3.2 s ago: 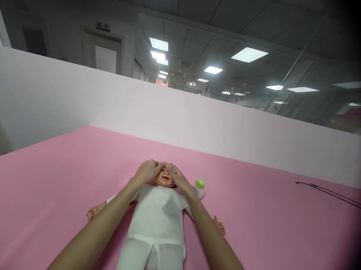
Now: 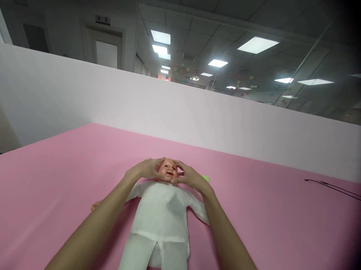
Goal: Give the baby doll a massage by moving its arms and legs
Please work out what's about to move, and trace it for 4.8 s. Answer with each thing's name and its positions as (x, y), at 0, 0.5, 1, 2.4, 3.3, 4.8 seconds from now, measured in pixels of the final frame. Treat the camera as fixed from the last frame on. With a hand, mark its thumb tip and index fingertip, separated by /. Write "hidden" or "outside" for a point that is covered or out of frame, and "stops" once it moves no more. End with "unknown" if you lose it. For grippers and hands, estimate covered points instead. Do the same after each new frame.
left hand: (166, 176)/(164, 167) (157, 178)/(156, 178) (128, 203)/(133, 189) (143, 179)/(145, 178) (141, 180)/(140, 171) (144, 185)/(147, 178)
right hand: (172, 179)/(170, 161) (179, 175)/(180, 182) unknown

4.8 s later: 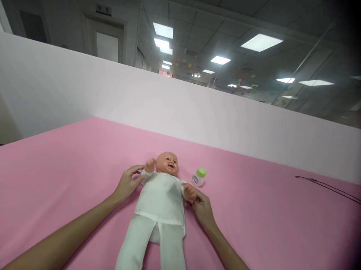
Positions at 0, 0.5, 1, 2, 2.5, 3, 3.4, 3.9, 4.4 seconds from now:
left hand: (146, 175)/(148, 169) (147, 182)/(153, 177) (141, 168)/(142, 165) (148, 184)/(151, 177) (147, 179)/(150, 172) (140, 166)/(142, 167) (148, 184)/(152, 177) (146, 174)/(148, 170) (140, 166)/(132, 153)
right hand: (188, 194)/(183, 189) (186, 199)/(179, 193) (190, 190)/(187, 191) (184, 197)/(181, 190) (184, 196)/(184, 193) (188, 190)/(187, 190) (185, 200)/(180, 190) (184, 194)/(184, 194) (191, 189)/(193, 181)

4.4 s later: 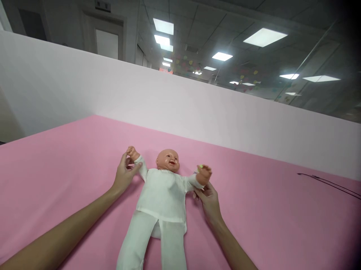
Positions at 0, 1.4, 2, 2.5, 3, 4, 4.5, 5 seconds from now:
left hand: (141, 163)/(133, 150) (144, 193)/(151, 188) unknown
right hand: (193, 185)/(194, 178) (213, 183)/(211, 182) (193, 186)/(189, 184) (201, 171)/(204, 161) (200, 178)/(199, 164) (184, 181)/(186, 164) (191, 192)/(194, 187) (204, 194)/(202, 193)

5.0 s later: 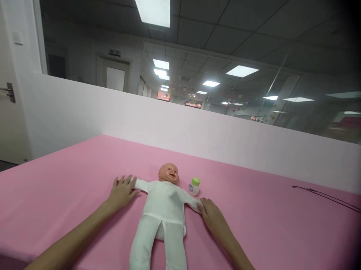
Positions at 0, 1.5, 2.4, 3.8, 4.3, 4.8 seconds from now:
left hand: (139, 189)/(136, 179) (149, 173)/(149, 178) (143, 171)/(139, 171) (147, 177)/(145, 179) (145, 183)/(146, 182) (144, 182)/(144, 179)

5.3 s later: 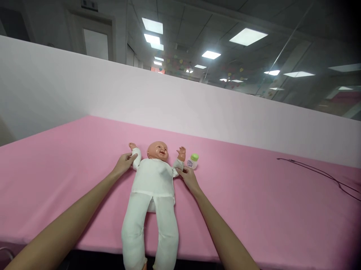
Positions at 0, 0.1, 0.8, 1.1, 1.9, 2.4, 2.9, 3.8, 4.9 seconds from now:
left hand: (139, 154)/(138, 160) (140, 155)/(139, 161) (140, 157)/(137, 161) (141, 157)/(136, 164) (141, 162)/(141, 161) (137, 155)/(131, 150) unknown
right hand: (175, 168)/(175, 171) (175, 167)/(176, 173) (176, 171)/(176, 168) (175, 168)/(175, 171) (178, 173)/(175, 166) (177, 167)/(180, 169) (193, 159)/(191, 161) (197, 168)/(198, 174) (195, 163)/(195, 167)

